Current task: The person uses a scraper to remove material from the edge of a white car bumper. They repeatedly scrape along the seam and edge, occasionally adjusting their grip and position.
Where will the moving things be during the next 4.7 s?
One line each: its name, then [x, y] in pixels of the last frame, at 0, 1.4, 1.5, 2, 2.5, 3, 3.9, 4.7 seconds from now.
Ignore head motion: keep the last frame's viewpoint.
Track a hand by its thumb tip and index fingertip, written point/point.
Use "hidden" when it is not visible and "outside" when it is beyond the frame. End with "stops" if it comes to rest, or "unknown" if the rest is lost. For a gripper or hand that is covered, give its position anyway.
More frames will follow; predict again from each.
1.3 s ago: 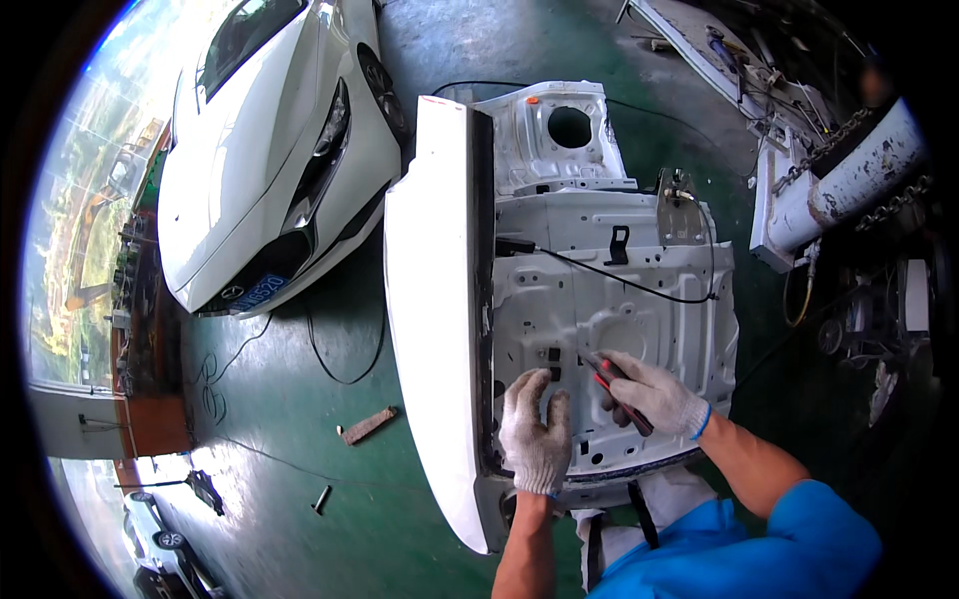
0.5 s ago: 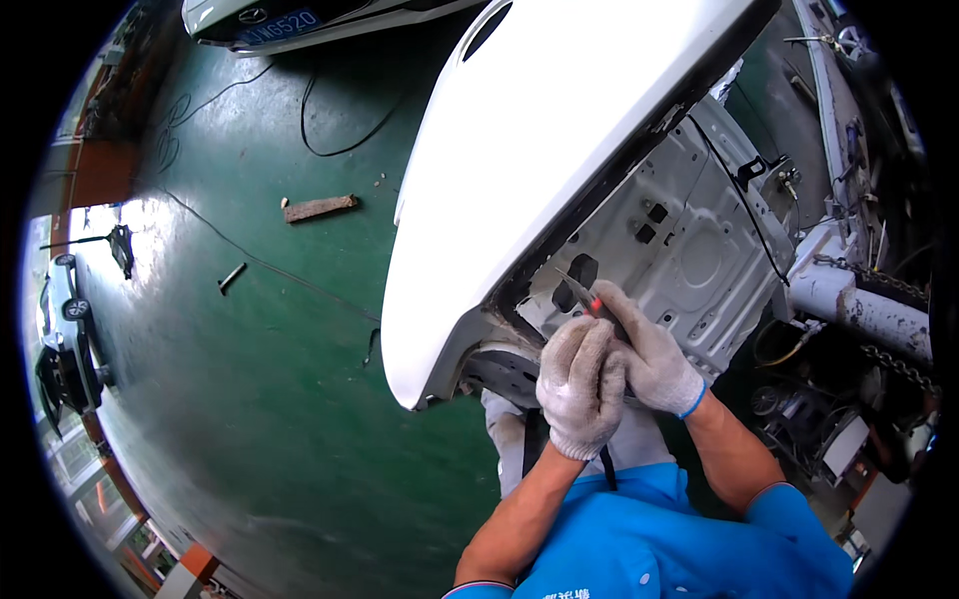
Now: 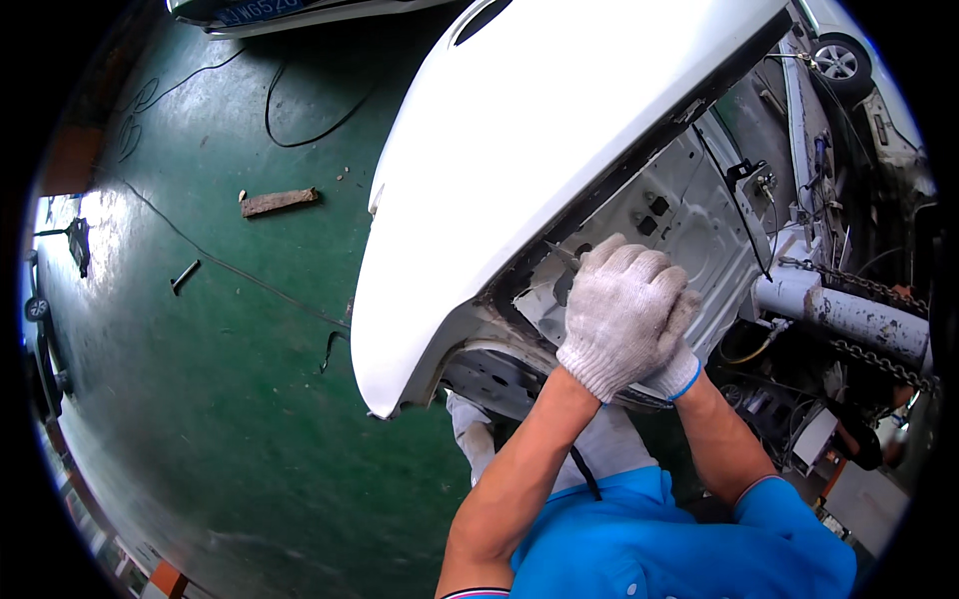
left hand: [687, 298]/[680, 280] [636, 308]/[618, 305] [626, 315]/[609, 312] [646, 326]/[630, 321] [605, 330]/[594, 327] [613, 316]/[603, 315] [613, 323]/[607, 316] [610, 323]/[599, 321]
right hand: [591, 352]/[589, 297] [553, 354]/[561, 308] [546, 357]/[556, 312] [561, 374]/[566, 328] [548, 379]/[545, 341] [549, 361]/[553, 318] [560, 368]/[558, 337] [555, 361]/[554, 333]

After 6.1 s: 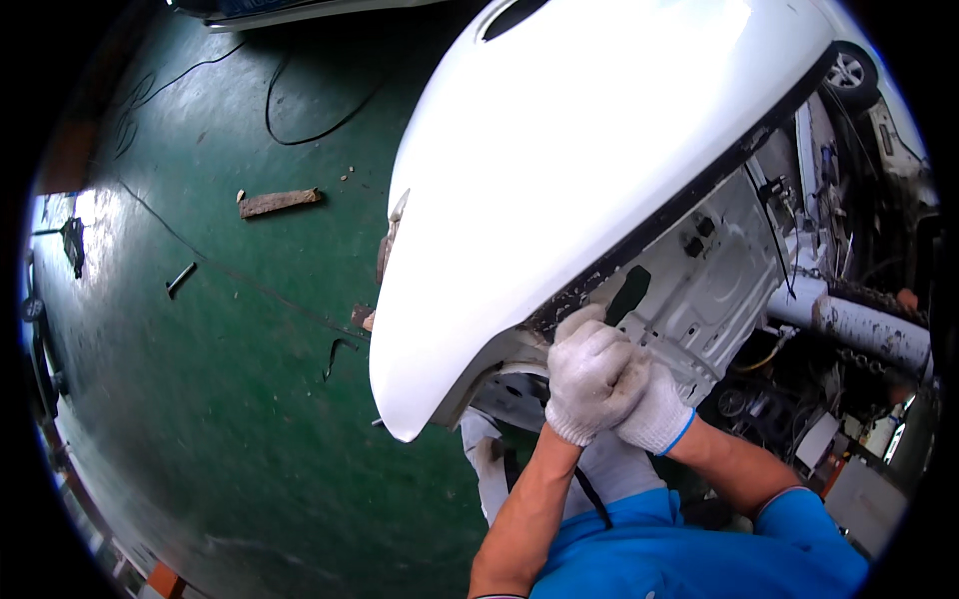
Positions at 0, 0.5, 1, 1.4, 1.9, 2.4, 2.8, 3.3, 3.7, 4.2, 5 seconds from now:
red and black scraper knife: hidden [568, 345] [577, 305] hidden hidden hidden hidden [567, 342] [618, 348] [587, 346] [611, 343]
left hand: [647, 349]/[637, 347] [549, 346]/[545, 318] [647, 368]/[645, 344] [656, 358]/[654, 341] [649, 356]/[646, 344] [647, 346]/[643, 334] [637, 330]/[634, 312] [552, 347]/[541, 320] [552, 333]/[547, 319] [549, 342]/[538, 334] [556, 356]/[541, 336]
right hand: [594, 395]/[591, 370] [613, 396]/[584, 364] [601, 371]/[593, 330] [594, 387]/[590, 355] [609, 386]/[607, 374] [610, 383]/[607, 361] [623, 370]/[621, 352] [619, 381]/[588, 341] [629, 363]/[609, 314] [602, 356]/[578, 315] [617, 362]/[598, 325]

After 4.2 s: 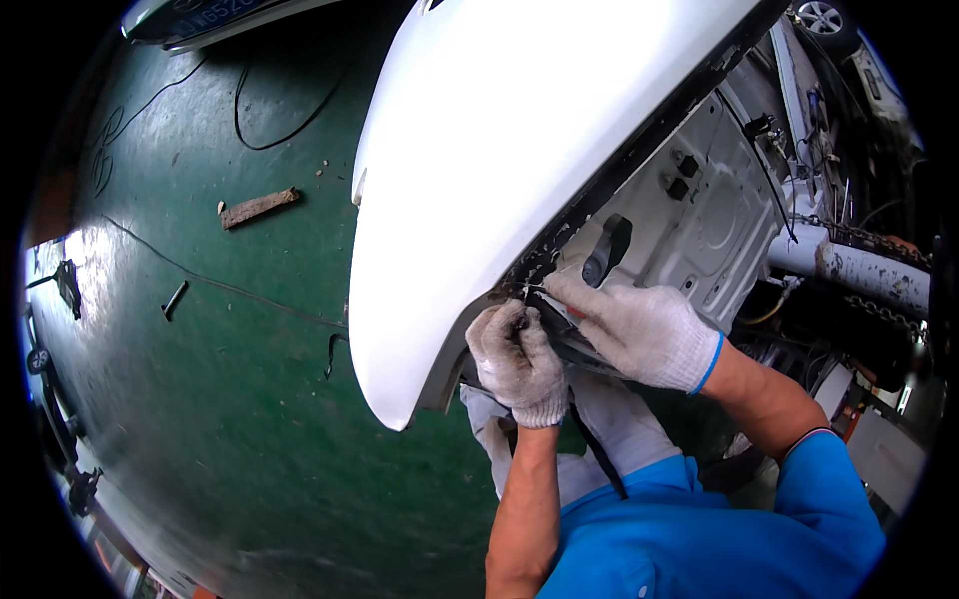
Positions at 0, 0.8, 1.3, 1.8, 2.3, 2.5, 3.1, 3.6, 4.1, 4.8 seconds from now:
red and black scraper knife: [571, 313] [597, 307] [609, 296] [581, 306] hidden hidden hidden [533, 302] [609, 337] [652, 264]
left hand: [530, 313]/[517, 305] [541, 328]/[520, 307] [530, 285]/[516, 278] [520, 292]/[509, 293] [521, 297]/[505, 298] [524, 298]/[509, 300] [520, 302]/[507, 301] [520, 324]/[506, 320] [540, 393]/[535, 372] [595, 370]/[581, 353]
right hand: [590, 323]/[558, 280] [605, 328]/[581, 289] [621, 319]/[598, 267] [598, 320]/[568, 276] [586, 324]/[552, 281] [589, 332]/[555, 281] [580, 344]/[547, 284] [586, 340]/[551, 292] [618, 364]/[603, 307] [667, 292]/[636, 254]

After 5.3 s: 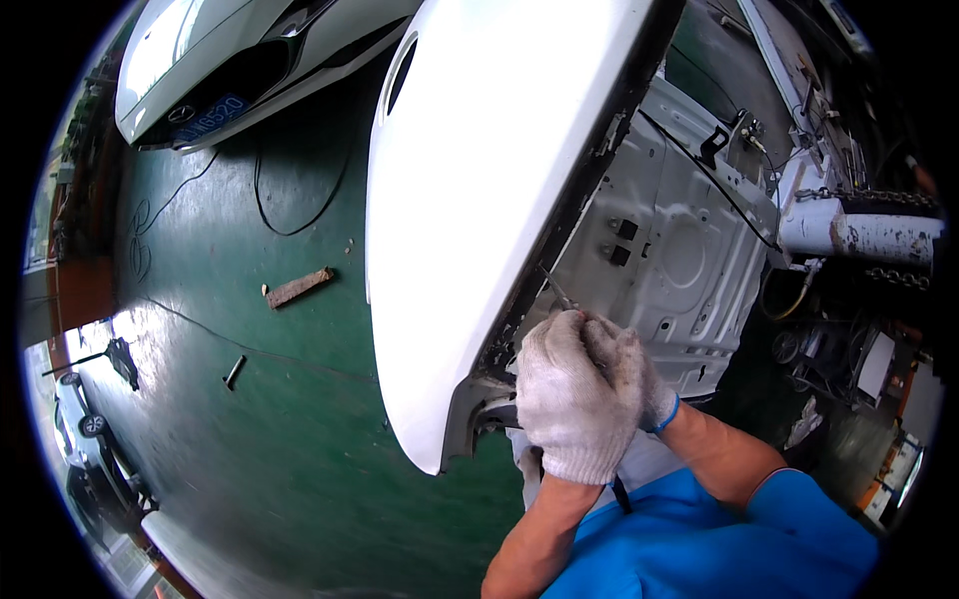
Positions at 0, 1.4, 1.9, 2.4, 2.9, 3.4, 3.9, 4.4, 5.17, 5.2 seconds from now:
red and black scraper knife: [565, 299] [555, 289] [548, 298] [543, 305] [538, 311] [533, 319] [528, 325] [533, 313] [535, 328] [536, 328]
left hand: [619, 333]/[582, 316] [569, 303]/[553, 314] [553, 315]/[546, 324] [539, 339]/[534, 346] [544, 323]/[538, 331] [543, 339]/[540, 349] [536, 333]/[535, 342] [543, 322]/[543, 332] [552, 344]/[546, 356] [550, 337]/[544, 350]
right hand: [577, 345]/[560, 325] [559, 331]/[542, 320] [552, 342]/[538, 336] [544, 362]/[530, 353] [545, 348]/[534, 342] [546, 365]/[533, 357] [542, 360]/[535, 355] [551, 345]/[542, 343] [558, 364]/[550, 367] [557, 357]/[550, 360]

